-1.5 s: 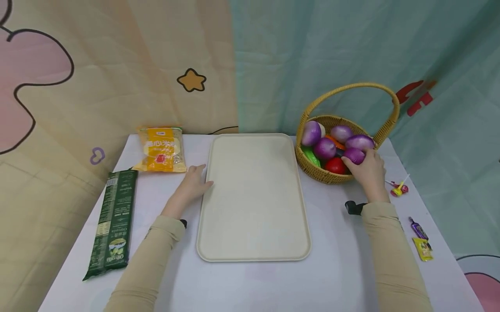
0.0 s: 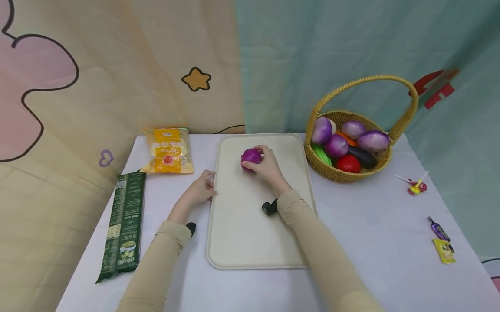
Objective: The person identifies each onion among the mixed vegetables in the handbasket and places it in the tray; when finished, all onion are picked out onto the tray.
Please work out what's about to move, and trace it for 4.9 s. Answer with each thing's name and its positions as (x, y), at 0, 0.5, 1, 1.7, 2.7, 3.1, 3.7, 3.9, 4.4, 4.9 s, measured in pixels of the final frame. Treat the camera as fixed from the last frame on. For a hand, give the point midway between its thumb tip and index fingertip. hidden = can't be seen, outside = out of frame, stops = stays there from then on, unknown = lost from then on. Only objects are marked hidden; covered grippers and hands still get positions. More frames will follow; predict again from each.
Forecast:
small magenta onion: (251, 159) (239, 155) (228, 147) stops
round red-purple onion: (336, 146) (336, 146) (336, 146) (336, 146) (339, 147) (309, 147) (262, 153) stops
right hand: (248, 155) (241, 153) (271, 147) (344, 137) (342, 141) (311, 142) (261, 147) (259, 149) (270, 145) (333, 139)

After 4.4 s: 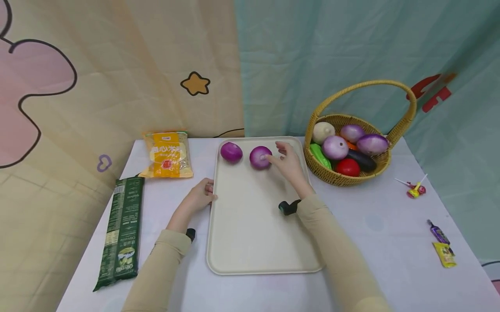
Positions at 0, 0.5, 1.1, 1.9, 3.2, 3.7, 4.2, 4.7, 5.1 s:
pale lilac-topped onion: (334, 148) (334, 148) (334, 148) (341, 147) (243, 180) stops
right hand: (270, 149) (333, 142) (346, 141) (346, 142) (242, 176) (246, 174) (335, 150) (378, 138) (369, 141)

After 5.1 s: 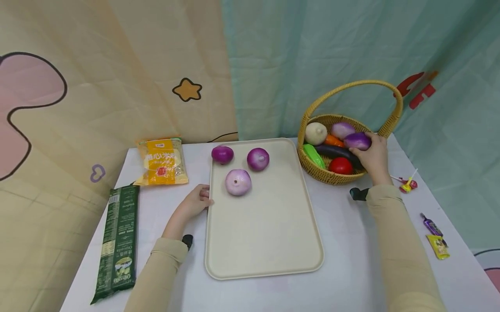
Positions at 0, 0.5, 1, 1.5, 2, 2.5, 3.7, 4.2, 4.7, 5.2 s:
flat dark violet onion: (358, 141) (340, 143) (274, 175) (270, 178) (265, 187) stops
cream-white onion: (316, 133) (316, 133) (316, 133) (316, 133) (316, 133) (316, 133) (316, 134) (321, 127) (326, 145) (273, 202)
right hand: (360, 140) (341, 142) (274, 174) (270, 178) (267, 187) (285, 164) (315, 128) (320, 123) (326, 140) (274, 198)

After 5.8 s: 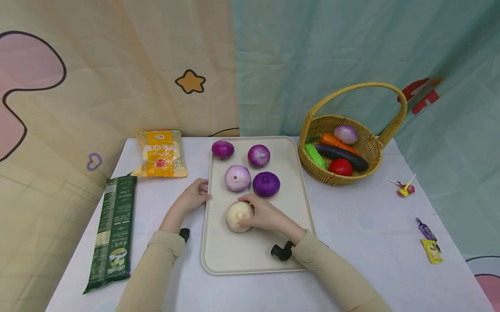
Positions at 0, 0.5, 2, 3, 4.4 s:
light purple onion: (345, 134) (345, 134) (345, 134) (347, 130) (277, 210)
right hand: (236, 214) (238, 211) (348, 122) (353, 126) (276, 210)

